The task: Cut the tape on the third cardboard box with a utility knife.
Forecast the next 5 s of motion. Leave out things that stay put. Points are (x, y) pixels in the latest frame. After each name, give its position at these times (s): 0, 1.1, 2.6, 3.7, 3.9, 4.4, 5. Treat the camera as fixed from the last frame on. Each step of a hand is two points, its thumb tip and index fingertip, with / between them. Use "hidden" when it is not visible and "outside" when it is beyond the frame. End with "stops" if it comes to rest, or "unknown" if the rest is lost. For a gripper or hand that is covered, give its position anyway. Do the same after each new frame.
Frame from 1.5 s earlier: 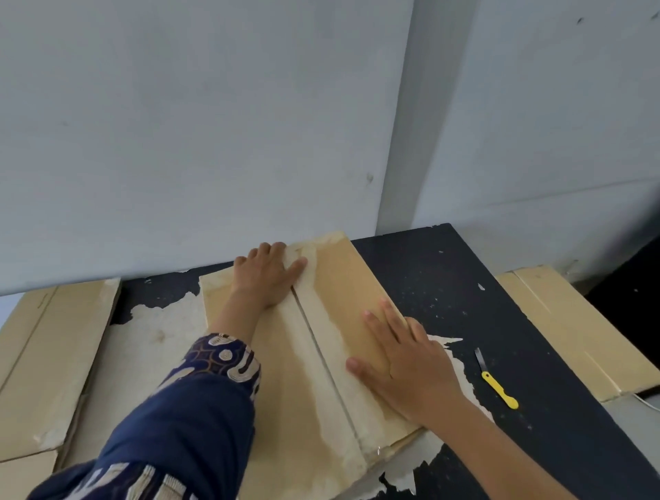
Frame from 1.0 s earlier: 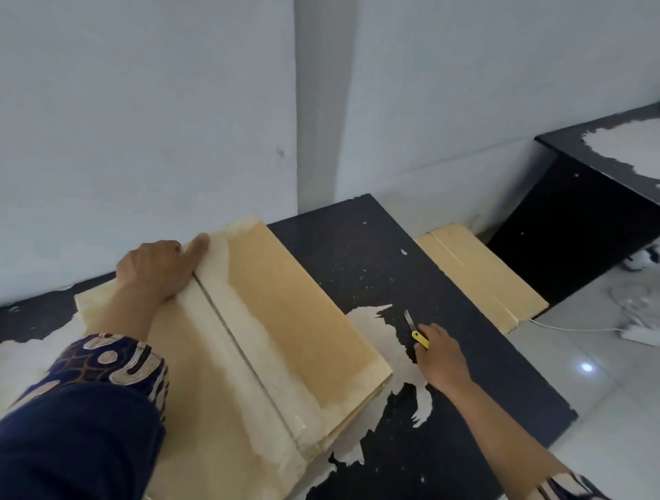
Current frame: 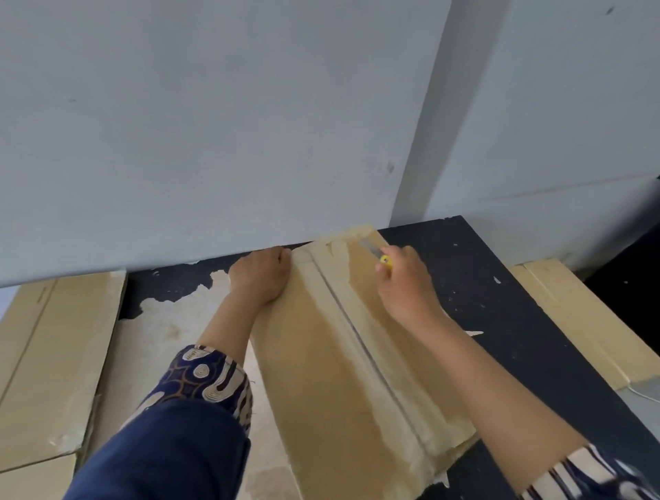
brown cardboard box: (356, 345) (381, 350) (383, 358) stops
yellow utility knife: (385, 260) (334, 263) (329, 264) (357, 313) (371, 334) (393, 369) (447, 463)
left hand: (282, 245)/(280, 257) (311, 250)/(314, 257) (309, 249)/(314, 257) (305, 251)/(312, 258) (304, 251)/(309, 265) (341, 307)/(344, 281) (343, 307)/(344, 283)
right hand: (383, 257)/(380, 243) (345, 264)/(331, 244) (345, 269)/(333, 262) (368, 307)/(355, 301) (382, 327)/(367, 327) (397, 354)/(382, 355) (448, 439)/(420, 417)

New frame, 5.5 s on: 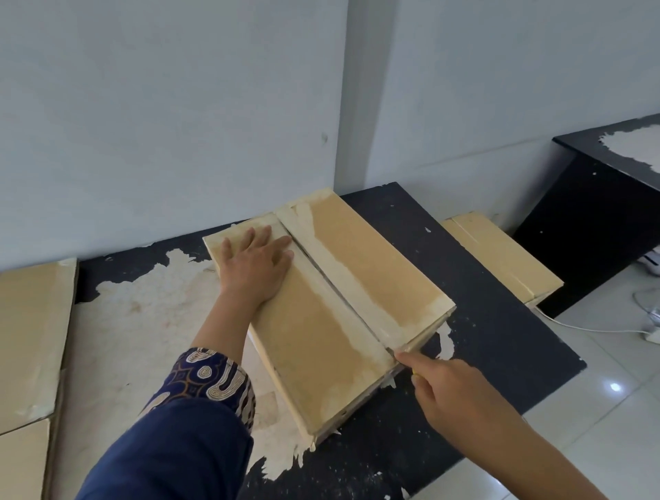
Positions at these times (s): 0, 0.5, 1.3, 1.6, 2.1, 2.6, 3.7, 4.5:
brown cardboard box: (326, 287) (319, 288) (287, 258) (269, 267) (261, 262) stops
yellow utility knife: (397, 358) (392, 266) (350, 210) (368, 192) (383, 252) (381, 251) (382, 263) (384, 264)
left hand: (290, 248)/(289, 232) (278, 253)/(277, 236) (377, 268)/(366, 264) (361, 256)/(352, 255) (345, 236)/(338, 238) (344, 237)/(339, 238) (345, 236)/(342, 238) (346, 238)/(345, 240)
right hand: (408, 360)/(383, 331) (385, 265)/(376, 242) (347, 210)/(337, 194) (363, 193)/(359, 175) (378, 253)/(368, 237) stops

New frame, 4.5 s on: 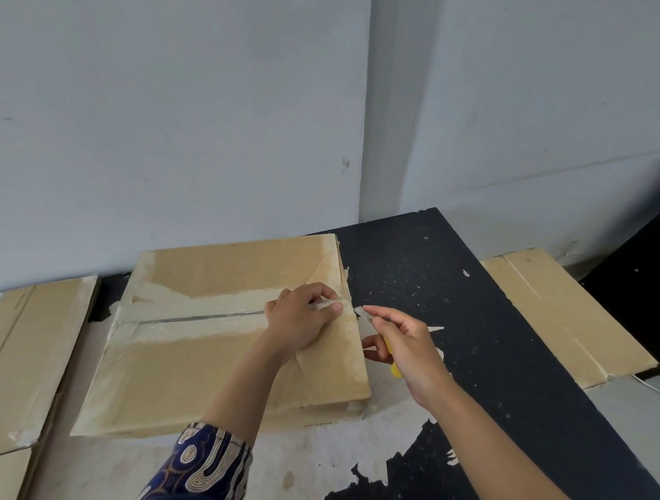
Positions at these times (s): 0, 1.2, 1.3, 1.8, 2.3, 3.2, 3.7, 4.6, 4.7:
brown cardboard box: (235, 322) (235, 322) (235, 322) (235, 322) (235, 322) (234, 320) (247, 320) (276, 358) (278, 359)
yellow utility knife: (382, 338) (384, 320) (386, 313) (378, 310) (371, 302) (326, 244) (342, 253) (397, 277) (383, 261)
left hand: (341, 296)/(338, 300) (345, 300)/(333, 294) (342, 306)/(333, 308) (323, 308)/(286, 247) (316, 289)/(286, 295) (264, 298)/(221, 270) (222, 285)/(211, 266) (307, 276)/(277, 286) (310, 277)/(282, 282)
right hand: (372, 318)/(360, 305) (372, 304)/(363, 296) (372, 297)/(362, 288) (367, 296)/(358, 283) (359, 288)/(349, 281) (323, 236)/(314, 229) (350, 255)/(343, 253) (387, 266)/(372, 262) (372, 247)/(358, 243)

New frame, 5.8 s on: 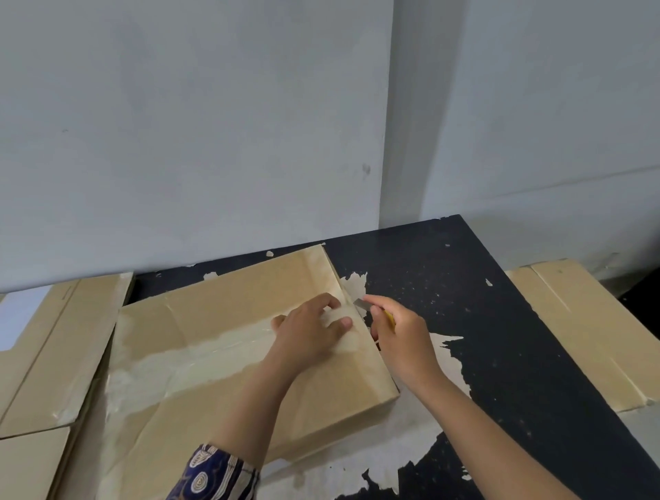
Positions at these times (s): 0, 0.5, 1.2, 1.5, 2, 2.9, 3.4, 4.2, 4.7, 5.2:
brown cardboard box: (237, 356) (237, 356) (237, 356) (237, 356) (237, 356) (237, 356) (237, 356) (234, 358) (231, 358) (226, 364)
yellow utility knife: (387, 314) (367, 313) (367, 311) (369, 313) (394, 329) (385, 309) (383, 313) (364, 302) (352, 302) (400, 319)
left hand: (345, 308)/(338, 300) (345, 307)/(340, 301) (346, 306)/(339, 302) (347, 307)/(341, 305) (346, 310)/(340, 309) (331, 299)/(334, 303) (337, 313)/(307, 281) (330, 295)/(298, 302) (326, 291)/(297, 291) (314, 262)/(302, 281)
right hand: (374, 304)/(358, 294) (372, 304)/(354, 295) (374, 302)/(357, 296) (375, 303)/(357, 298) (383, 314)/(362, 315) (377, 299)/(357, 297) (372, 304)/(359, 298) (363, 293)/(348, 293) (360, 297)/(343, 296) (392, 301)/(381, 295)

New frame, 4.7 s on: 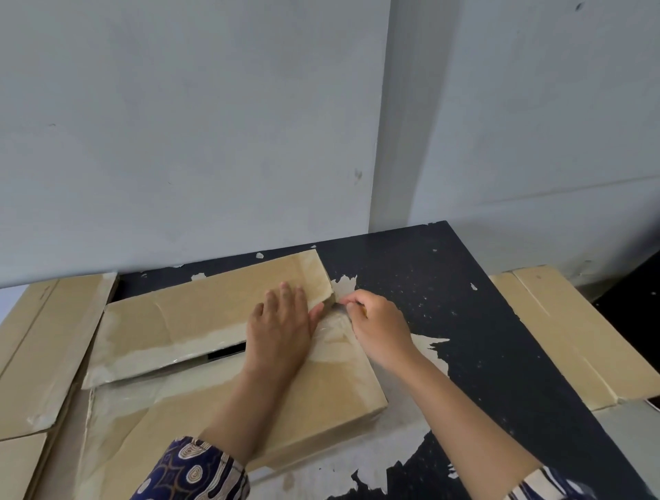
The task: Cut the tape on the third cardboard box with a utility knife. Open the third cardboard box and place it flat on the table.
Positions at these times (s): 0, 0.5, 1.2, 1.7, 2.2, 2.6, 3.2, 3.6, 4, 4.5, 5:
brown cardboard box: (225, 359) (221, 363) (227, 360) (224, 368) (224, 377) (224, 347) (272, 315) (251, 321) (231, 337) (249, 343) (247, 329)
yellow utility knife: (346, 303) (394, 319) hidden hidden (472, 391) stops
left hand: (319, 293)/(290, 293) (308, 264)/(296, 283) (291, 310)/(320, 288) (302, 342)/(296, 323) (257, 401)/(242, 395) (220, 359)/(219, 354) (269, 284)/(199, 261) (141, 274)/(104, 246) (156, 325)/(167, 315) (194, 298)/(170, 265) (149, 246)/(121, 211)
right hand: (353, 299)/(335, 298) (384, 303)/(373, 297) (468, 373)/(463, 342) (447, 350)/(452, 333) (266, 319)/(269, 275) (289, 273)/(309, 284) (355, 244)/(359, 204) (301, 276)/(318, 242) (288, 263)/(317, 291) (330, 399)/(329, 351) (314, 388)/(318, 354)

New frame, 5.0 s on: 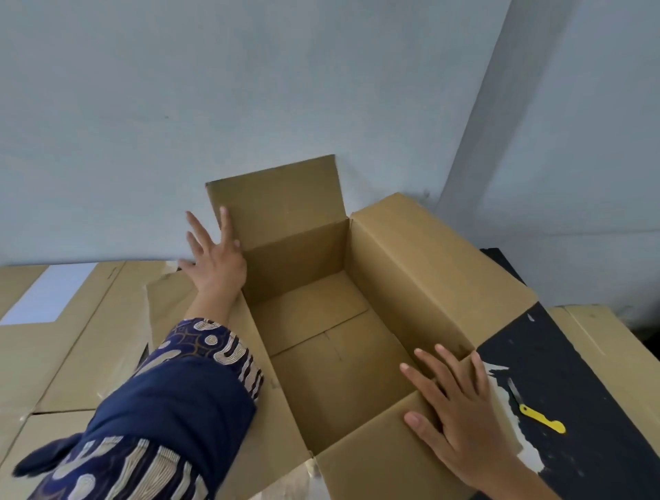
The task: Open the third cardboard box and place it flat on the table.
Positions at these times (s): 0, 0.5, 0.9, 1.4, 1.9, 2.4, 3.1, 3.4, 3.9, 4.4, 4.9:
brown cardboard box: (340, 330) (340, 340) (342, 341) (320, 368) (333, 334) (345, 356) (340, 343) (335, 334) (343, 361) (331, 397) (329, 404)
left hand: (234, 239)/(215, 203) (216, 309)/(157, 284) (194, 322)/(183, 287) (305, 161)/(294, 125) (233, 293)/(218, 277) (183, 242)/(173, 252) (317, 380)/(276, 287) (273, 321)/(254, 271) (276, 331)/(262, 292) (264, 381)/(190, 373) (263, 394)/(226, 381)
right hand: (401, 397)/(397, 365) (395, 385)/(394, 351) (330, 350)/(329, 304) (388, 174)/(294, 207) (461, 262)/(434, 201) (383, 218)/(386, 231) (316, 255)/(349, 204) (354, 208)/(365, 177) (411, 292)/(436, 261) (401, 358)/(441, 321) (403, 372)/(433, 352)

